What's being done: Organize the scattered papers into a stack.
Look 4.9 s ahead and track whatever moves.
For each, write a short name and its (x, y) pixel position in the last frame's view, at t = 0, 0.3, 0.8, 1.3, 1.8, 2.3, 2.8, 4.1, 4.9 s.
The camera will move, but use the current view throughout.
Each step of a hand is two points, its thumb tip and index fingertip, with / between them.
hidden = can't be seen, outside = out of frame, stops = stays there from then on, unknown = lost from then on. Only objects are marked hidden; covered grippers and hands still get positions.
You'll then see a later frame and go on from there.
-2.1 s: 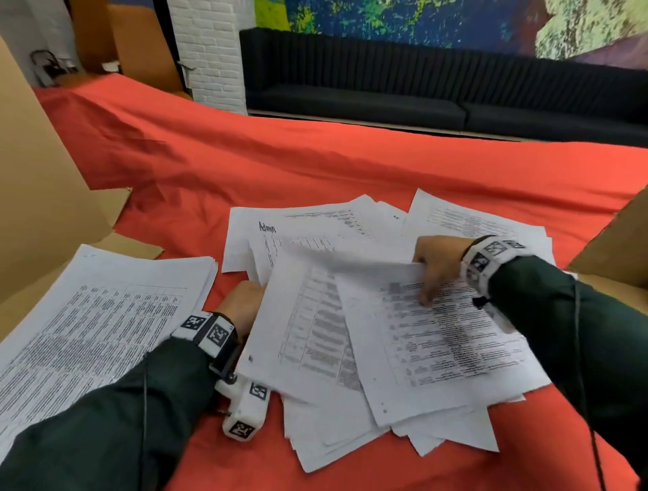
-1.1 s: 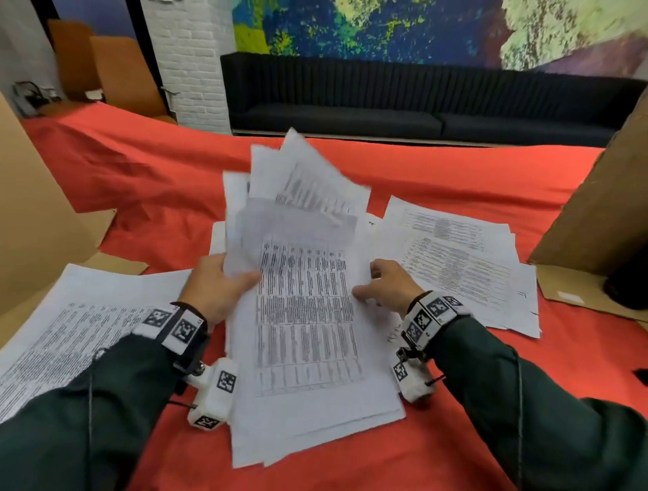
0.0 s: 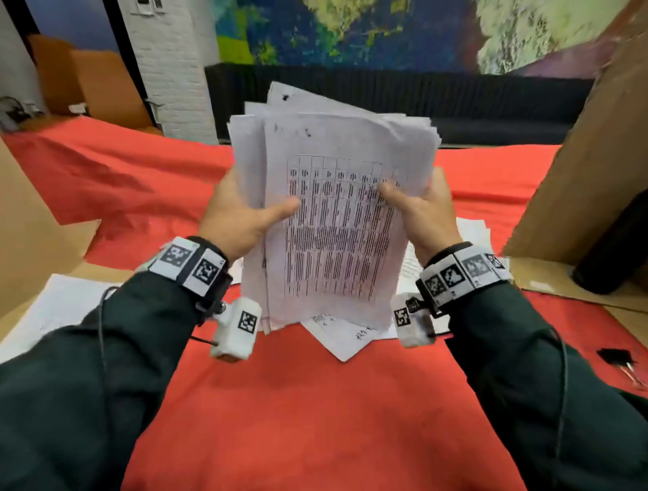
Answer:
bunch of printed white papers: (332, 218) (338, 222) (338, 211) (331, 225) (324, 223) (324, 197) (327, 280) (316, 273) (345, 192)
left hand: (298, 204)/(272, 171) (310, 209)/(295, 193) (308, 209)/(301, 197) (297, 215)/(287, 207) (291, 227)/(284, 230) (245, 207)/(233, 199) (256, 262)/(249, 253) (262, 259)/(252, 248) (297, 187)/(268, 229)
right hand: (378, 187)/(398, 173) (386, 197)/(397, 186) (385, 205)/(401, 171) (386, 215)/(401, 200) (368, 238)/(378, 214) (405, 242)/(406, 226) (400, 249)/(410, 237) (417, 239)/(414, 223) (383, 194)/(385, 192)

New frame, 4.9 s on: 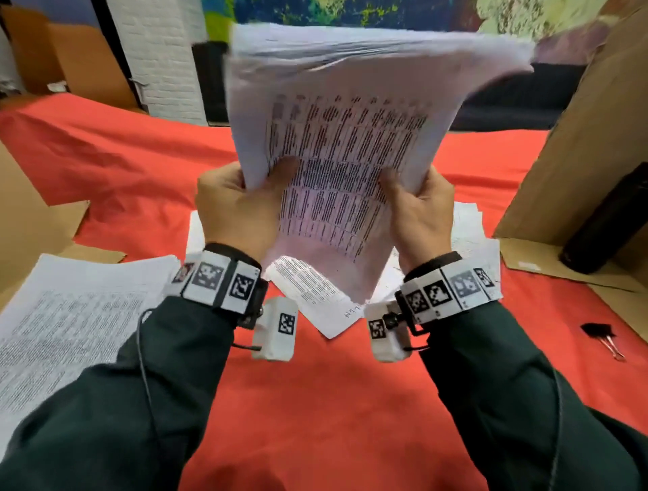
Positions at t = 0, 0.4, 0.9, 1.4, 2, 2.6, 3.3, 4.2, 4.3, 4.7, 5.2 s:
bunch of printed white papers: (342, 167) (328, 210) (123, 224) (63, 329) (107, 319) stops
bunch of printed white papers with handwritten label: (319, 294) (319, 294) (319, 294) (319, 294) (286, 256) (340, 219) (338, 189) (349, 201) (344, 208) (331, 203) (329, 171)
left hand: (294, 160)/(265, 202) (287, 242)/(272, 263) (68, 241)/(52, 251) (11, 345)/outside (143, 293)/(108, 263) (261, 227)/(242, 204) (258, 204)/(251, 203) (238, 237)/(244, 214) (238, 239)/(243, 207) (249, 215)/(240, 208) (255, 200)/(259, 196)
right hand: (381, 169)/(382, 166) (352, 240)/(350, 231) (332, 271)/(332, 267) (335, 286)/(335, 278) (336, 280)/(361, 252) (415, 242)/(408, 239) (417, 250)/(429, 235) (425, 235)/(424, 231) (404, 240)/(405, 233) (387, 248)/(386, 238) (437, 198)/(442, 192)

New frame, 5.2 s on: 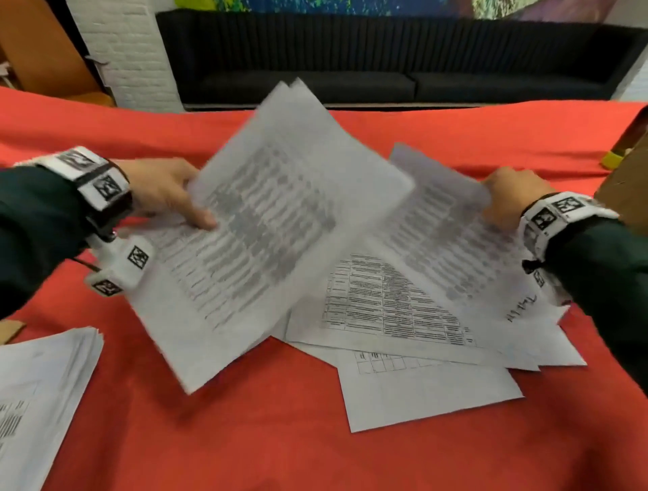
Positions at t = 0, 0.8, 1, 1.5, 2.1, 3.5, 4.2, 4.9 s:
bunch of printed white papers with handwritten label: (324, 238) (419, 269) (354, 290) (321, 263) (324, 259) (331, 307) (326, 351) (345, 377)
left hand: (212, 233)/(219, 224) (332, 273)/(329, 256) (248, 275)/(243, 258) (234, 247)/(221, 247) (214, 228)/(208, 222) (264, 259)/(234, 244) (272, 313)/(250, 311) (273, 374)/(254, 358)
right hand: (475, 210)/(481, 199) (577, 194)/(588, 198) (505, 195)/(510, 197) (468, 229)/(473, 229) (528, 261)/(510, 251) (493, 240)/(519, 202) (454, 280)/(469, 270) (445, 330)/(464, 296)

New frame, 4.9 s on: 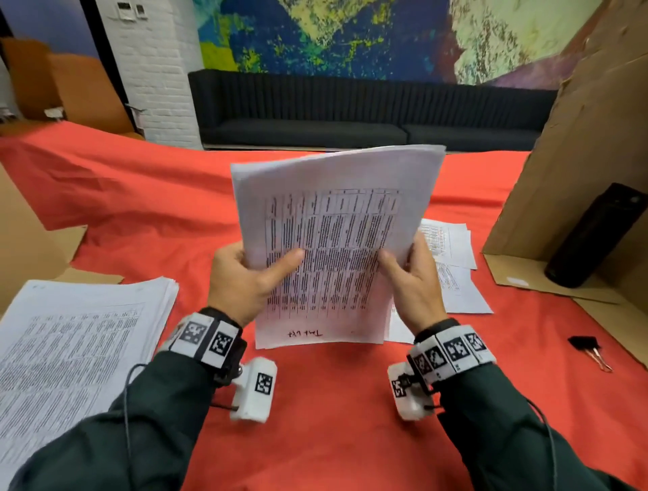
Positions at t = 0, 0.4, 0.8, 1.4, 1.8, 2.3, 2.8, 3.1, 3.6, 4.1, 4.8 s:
bunch of printed white papers with handwritten label: (329, 251) (327, 243) (307, 236) (314, 222) (305, 234) (183, 225) (49, 366) (56, 361) (85, 324) stops
bunch of printed white papers: (451, 265) (451, 265) (451, 265) (451, 265) (451, 265) (451, 265) (451, 265) (451, 265) (379, 265) (407, 222) (399, 211)
left hand: (299, 253)/(292, 245) (298, 235)/(288, 232) (281, 231)/(271, 255) (285, 218)/(279, 240) (275, 236)/(263, 234) (128, 217)/(120, 220) (11, 360)/outside (24, 364)/outside (262, 268)/(225, 265) (312, 269)/(293, 270) (315, 277)/(310, 269)
right hand: (378, 249)/(386, 232) (375, 255)/(390, 233) (368, 261)/(375, 250) (361, 223)/(376, 211) (353, 232)/(357, 216) (346, 280)/(349, 273) (365, 308)/(366, 303) (368, 308)/(368, 304) (375, 292)/(412, 266) (425, 259)/(439, 253) (424, 262)/(439, 257)

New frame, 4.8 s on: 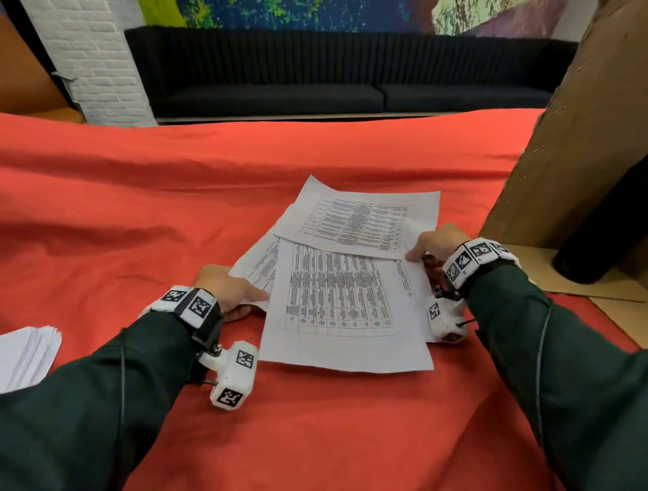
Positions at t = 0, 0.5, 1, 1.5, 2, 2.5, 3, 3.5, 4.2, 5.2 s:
bunch of printed white papers: (344, 273) (271, 367) outside (291, 429) outside (297, 463) (265, 449) (232, 418) (235, 425) (214, 354)
left hand: (265, 299)/(259, 287) (195, 338)/(185, 323) (180, 425)/(197, 354) (227, 445)/(237, 362) (203, 455)/(211, 432) (239, 327)/(230, 353) (264, 366)/(266, 368) (168, 370)/(170, 363) (223, 358)/(233, 339) (172, 322)/(191, 312)
right hand: (407, 264)/(425, 255) (384, 337)/(387, 290) (421, 293)/(423, 297) (385, 312)/(396, 297) (398, 322)/(407, 307) (331, 353)/(316, 290) (310, 304)/(324, 295) (360, 318)/(368, 272) (379, 269)/(374, 262) (347, 277)/(352, 233)

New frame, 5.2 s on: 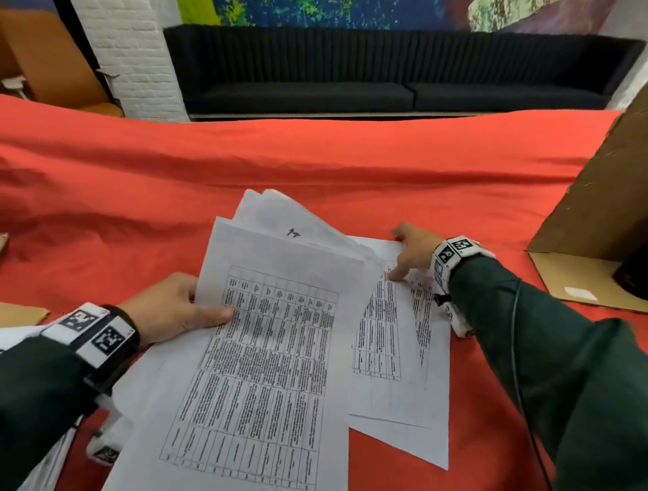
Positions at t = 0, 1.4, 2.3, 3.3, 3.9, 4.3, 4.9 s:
bunch of printed white papers: (283, 354) (333, 333) (363, 252) (356, 271) (355, 271) (326, 245) outside
left hand: (232, 318)/(242, 307) (292, 270)/(289, 256) (316, 232)/(304, 212) (300, 280)/(290, 303) (315, 280)/(289, 277) (276, 255)/(258, 268) outside
right hand: (389, 280)/(393, 235) (467, 216)/(464, 196) (448, 215)/(451, 192) (442, 275)/(444, 258) (437, 279)/(448, 255) (395, 277)/(399, 248) outside

